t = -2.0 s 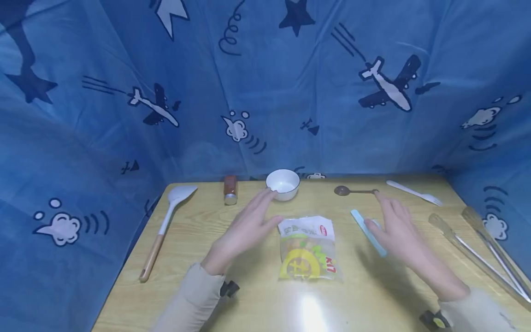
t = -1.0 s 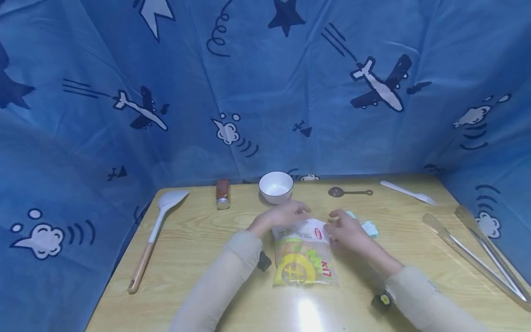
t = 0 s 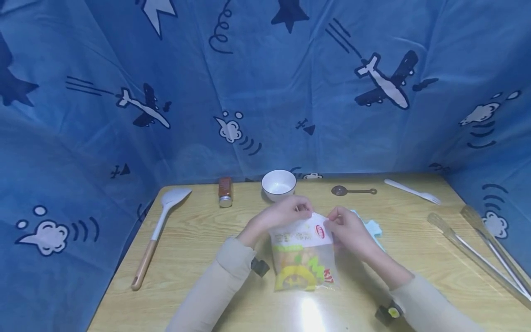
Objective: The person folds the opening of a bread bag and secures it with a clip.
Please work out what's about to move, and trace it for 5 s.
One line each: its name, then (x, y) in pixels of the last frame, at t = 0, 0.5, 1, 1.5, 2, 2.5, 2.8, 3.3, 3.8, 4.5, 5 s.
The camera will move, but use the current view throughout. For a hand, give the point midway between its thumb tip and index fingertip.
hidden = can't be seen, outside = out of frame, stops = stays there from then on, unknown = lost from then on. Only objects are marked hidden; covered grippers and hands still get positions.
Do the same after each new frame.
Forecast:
clear bread bag with yellow print: (304, 253) (308, 238) (311, 232) (313, 227) (316, 226) (317, 222) (318, 222) (319, 218) (318, 222) (317, 220) (323, 222)
left hand: (309, 212) (304, 207) (308, 199) (308, 195) (308, 197) (313, 194) (313, 196) (313, 192) (314, 192) (315, 191) (317, 195)
right hand: (322, 220) (321, 212) (325, 202) (326, 198) (329, 202) (324, 200) (327, 199) (330, 196) (329, 200) (328, 198) (333, 199)

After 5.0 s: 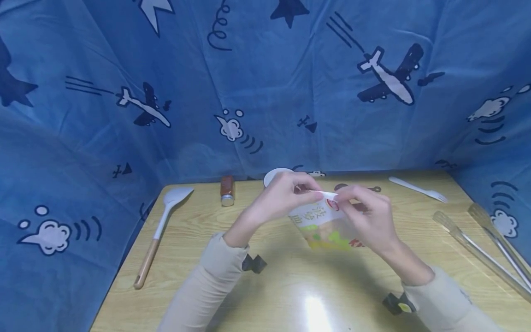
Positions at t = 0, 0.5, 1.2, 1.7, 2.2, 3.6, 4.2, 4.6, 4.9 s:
clear bread bag with yellow print: (324, 222) (319, 217) (322, 218) (320, 214) (321, 214) (326, 218) (317, 206) (321, 210) (321, 211)
left hand: (319, 194) (318, 192) (315, 188) (316, 186) (317, 185) (316, 191) (312, 180) stops
right hand: (335, 198) (330, 196) (334, 196) (335, 197) (333, 192) (339, 195) (330, 189) stops

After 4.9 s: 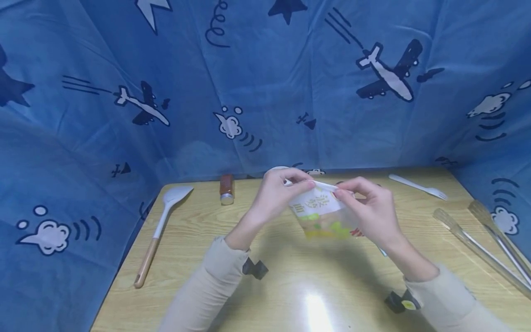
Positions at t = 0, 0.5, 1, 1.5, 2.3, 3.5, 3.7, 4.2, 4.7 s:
clear bread bag with yellow print: (323, 212) (318, 211) (312, 212) (305, 210) (298, 206) (299, 210) (298, 210) (298, 212) (299, 216)
light blue bag clip: (371, 228) (371, 228) (371, 228) (371, 228) (372, 229) (328, 192) (325, 194) (325, 198) (323, 199)
left hand: (311, 182) (306, 181) (311, 183) (300, 180) (292, 177) stops
right hand: (332, 189) (330, 195) (329, 195) (370, 197) (372, 219) (334, 186) (331, 188) (330, 191) (328, 191)

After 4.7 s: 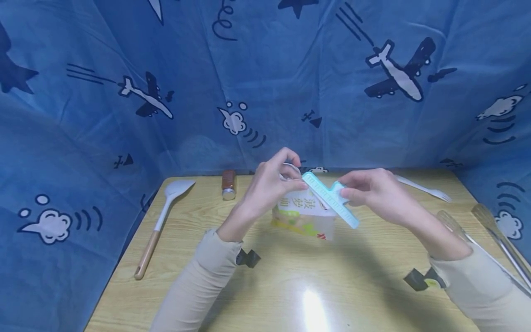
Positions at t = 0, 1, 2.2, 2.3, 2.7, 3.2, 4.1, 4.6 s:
clear bread bag with yellow print: (304, 214) (305, 213) (314, 210) (313, 211) (313, 217) (315, 220) (310, 224) (316, 254)
light blue bag clip: (331, 198) (331, 196) (336, 191) (336, 192) (336, 194) (334, 193) (326, 190) (328, 214)
left hand: (301, 176) (301, 175) (295, 176) (299, 180) (305, 186) (312, 188) (306, 188) (310, 211)
right hand: (333, 190) (332, 187) (336, 181) (337, 182) (337, 186) (335, 183) (332, 205) (333, 227)

